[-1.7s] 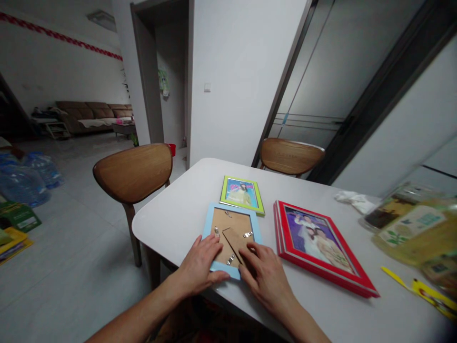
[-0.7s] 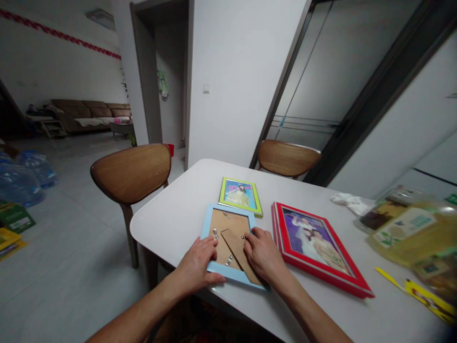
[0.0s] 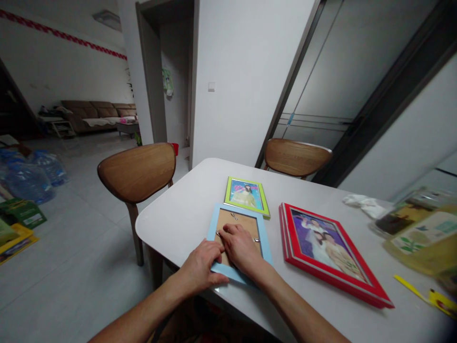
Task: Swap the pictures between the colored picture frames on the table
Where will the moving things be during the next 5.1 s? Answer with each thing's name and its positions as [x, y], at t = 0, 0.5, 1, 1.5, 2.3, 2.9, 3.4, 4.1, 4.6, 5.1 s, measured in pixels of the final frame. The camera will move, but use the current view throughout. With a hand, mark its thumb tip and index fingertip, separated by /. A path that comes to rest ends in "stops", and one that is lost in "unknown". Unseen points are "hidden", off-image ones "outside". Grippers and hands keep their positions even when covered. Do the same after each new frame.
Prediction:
light blue picture frame: [239, 240] [239, 240] [239, 240] [239, 240] [313, 217] [326, 237] [327, 240] stops
lime green picture frame: [246, 195] [246, 195] [246, 195] [246, 195] [246, 195] [246, 195] [247, 194] [236, 226] [235, 246] [235, 211]
photo of a woman with beige backing card: [246, 195] [246, 195] [246, 195] [246, 195] [246, 195] [246, 195] [246, 194] [236, 226] [235, 245] hidden
left hand: [228, 282]/[222, 267] [226, 282]/[221, 266] [226, 284]/[221, 267] [229, 289]/[223, 268] [301, 245]/[284, 215] [301, 250]/[297, 232] [253, 219]/[248, 205] [268, 331]/[260, 261] [251, 329]/[248, 277] [235, 238]/[224, 220]
right hand: [223, 238]/[218, 236] [223, 241]/[216, 240] [234, 216]/[234, 218] [238, 210]/[238, 214] unknown

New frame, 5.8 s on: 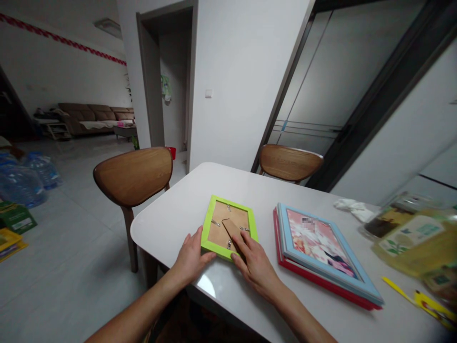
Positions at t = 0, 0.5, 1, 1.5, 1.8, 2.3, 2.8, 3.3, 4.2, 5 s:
brown backing board with stand: [230, 229] [233, 233] [233, 234] [233, 234] [233, 234] [233, 234] [233, 234] [233, 234] [226, 219] [187, 223]
left hand: [212, 253]/[205, 226] [215, 259]/[211, 235] [219, 262]/[219, 247] [218, 261]/[218, 243] [219, 261]/[219, 244] [219, 261]/[219, 238] [220, 263]/[219, 242] [220, 263]/[220, 245] [212, 229]/[213, 218] [174, 223]/[178, 214]
right hand: [234, 253]/[232, 235] [238, 254]/[231, 241] [227, 245]/[225, 242] [253, 230]/[249, 232] [242, 228]/[239, 227] [217, 222]/[218, 224] [230, 213]/[232, 213] [231, 215]/[229, 210] [232, 227]/[231, 219] [257, 239]/[259, 226]

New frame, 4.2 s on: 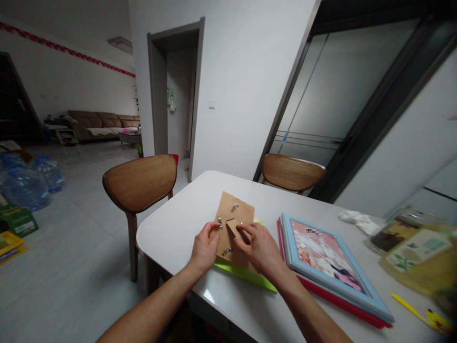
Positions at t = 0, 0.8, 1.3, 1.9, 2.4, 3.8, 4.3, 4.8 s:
lime green picture frame: [243, 253] [240, 245] [244, 248] [248, 242] [243, 248] [240, 245] stops
brown backing board with stand: [233, 228] [194, 230] [190, 229] stops
photo of a woman with beige backing card: hidden [240, 244] [244, 246] [239, 230] [213, 233] [222, 208] [247, 241] [243, 241]
left hand: [218, 238]/[220, 226] [180, 230]/[184, 221] [212, 247]/[218, 237] [240, 251]/[248, 229] [196, 241]/[198, 228] [202, 206]/[208, 205] [222, 237]/[221, 224] [232, 266]/[233, 257]
right hand: [238, 236]/[237, 228] [263, 249]/[264, 236] [264, 247]/[273, 232] [261, 237]/[270, 222] [266, 252]/[264, 240] [239, 237]/[233, 232] [259, 239]/[255, 229] [254, 239]/[249, 229]

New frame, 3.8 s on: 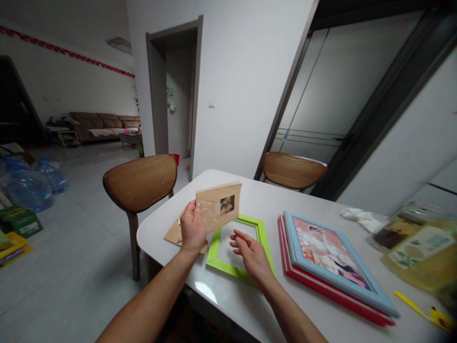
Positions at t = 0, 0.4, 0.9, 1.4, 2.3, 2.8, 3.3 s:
brown backing board with stand: [186, 231] [186, 231] [186, 231] [186, 231] [186, 231] [187, 227] [220, 225]
photo of a woman with beige backing card: [218, 207] [244, 239] [240, 240] [238, 237] [235, 244] stops
left hand: [201, 206]/[206, 204] [221, 236]/[220, 223] [231, 264]/[232, 255] [233, 267]/[232, 256] [225, 265]/[227, 246] [181, 255]/[180, 233] [209, 246]/[211, 227]
right hand: [237, 236]/[232, 231] [258, 237]/[254, 227] [253, 237]/[249, 227] [250, 233]/[250, 232] [235, 241]/[236, 236] [192, 245]/[192, 233] [242, 239]/[234, 227]

